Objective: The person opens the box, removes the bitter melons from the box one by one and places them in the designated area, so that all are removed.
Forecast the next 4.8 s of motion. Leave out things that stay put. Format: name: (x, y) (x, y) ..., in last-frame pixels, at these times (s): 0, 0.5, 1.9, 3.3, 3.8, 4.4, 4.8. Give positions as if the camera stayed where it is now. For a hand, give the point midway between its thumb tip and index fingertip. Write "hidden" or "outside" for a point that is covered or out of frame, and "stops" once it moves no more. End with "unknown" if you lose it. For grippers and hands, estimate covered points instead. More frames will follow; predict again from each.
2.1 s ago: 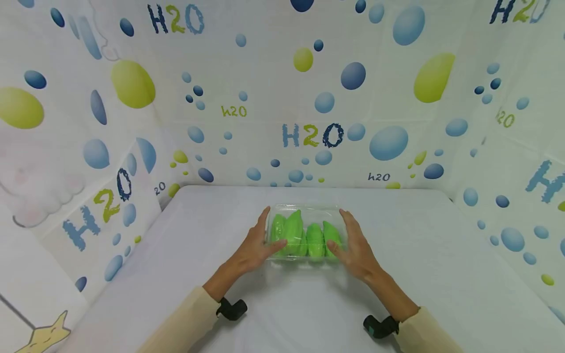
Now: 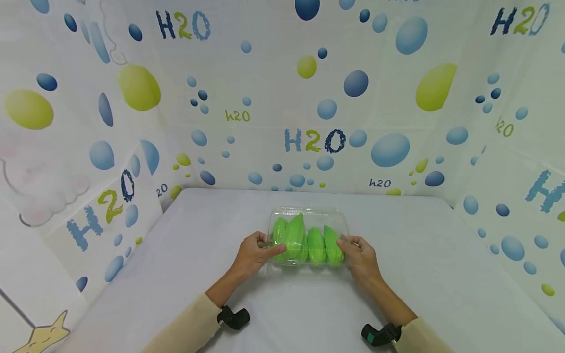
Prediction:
green bitter melon: (295, 235) (295, 236) (284, 256) stops
green bitter melon: (334, 245) (334, 245) (329, 266) stops
green bitter melon: (316, 246) (316, 246) (311, 267) stops
left hand: (270, 247) (268, 252) (252, 224) (265, 223) (263, 228) stops
right hand: (335, 241) (336, 248) (344, 225) (339, 198) (335, 207) (331, 215) (330, 220)

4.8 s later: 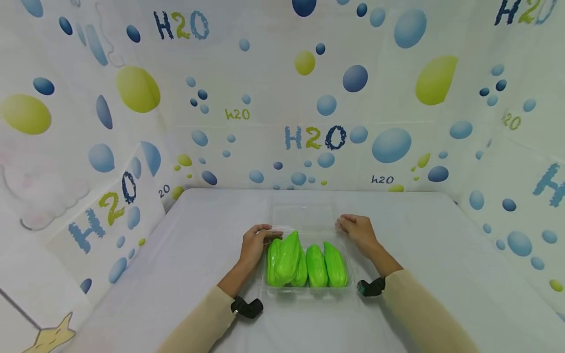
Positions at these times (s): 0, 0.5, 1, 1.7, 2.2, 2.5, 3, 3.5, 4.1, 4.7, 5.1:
right hand: (334, 218) (338, 216) (340, 213) (319, 216) (297, 229) (289, 235) (281, 243) (280, 238) (278, 236) (281, 231) (282, 228)

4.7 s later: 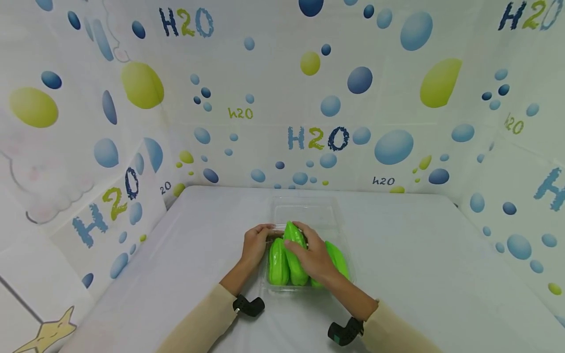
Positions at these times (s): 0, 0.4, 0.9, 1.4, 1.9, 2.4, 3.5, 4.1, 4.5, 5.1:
green bitter melon: (296, 248) (300, 246) (304, 245) (317, 241) (332, 236) (346, 231) (363, 232) (363, 240) (364, 243) (362, 245)
right hand: (283, 230) (285, 228) (288, 228) (305, 224) (323, 219) (338, 215) (357, 215) (357, 223) (358, 228) (354, 231)

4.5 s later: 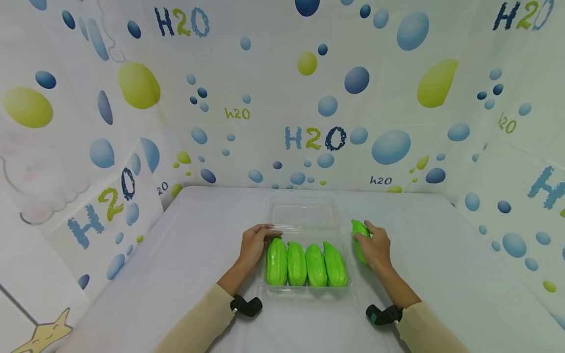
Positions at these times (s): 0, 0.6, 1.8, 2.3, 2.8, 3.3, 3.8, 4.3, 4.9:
right hand: (356, 227) (351, 230) (348, 231) (348, 232) (349, 228) (340, 223) (323, 224) (316, 233) (316, 251)

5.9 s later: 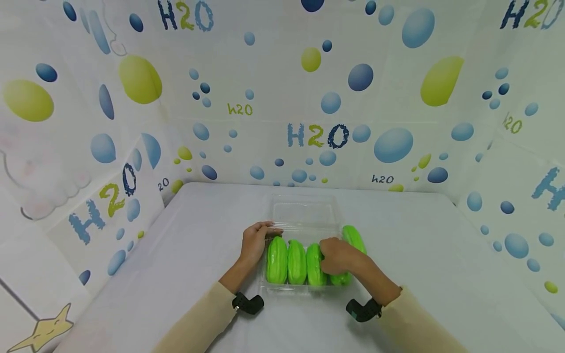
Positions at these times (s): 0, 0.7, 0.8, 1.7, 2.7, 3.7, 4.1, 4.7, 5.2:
green bitter melon: (338, 269) (337, 262) (337, 262) (331, 249) (342, 239) (362, 232) (370, 232) (375, 234) (373, 240)
right hand: (320, 263) (319, 256) (318, 256) (316, 241) (327, 230) (348, 223) (356, 222) (362, 222) (363, 224)

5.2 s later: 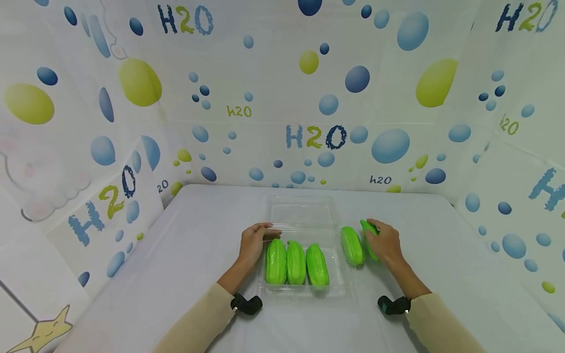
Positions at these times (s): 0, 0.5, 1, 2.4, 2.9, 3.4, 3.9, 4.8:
right hand: (362, 225) (363, 226) (363, 226) (346, 221) (328, 230) (310, 241) (300, 255) (306, 257)

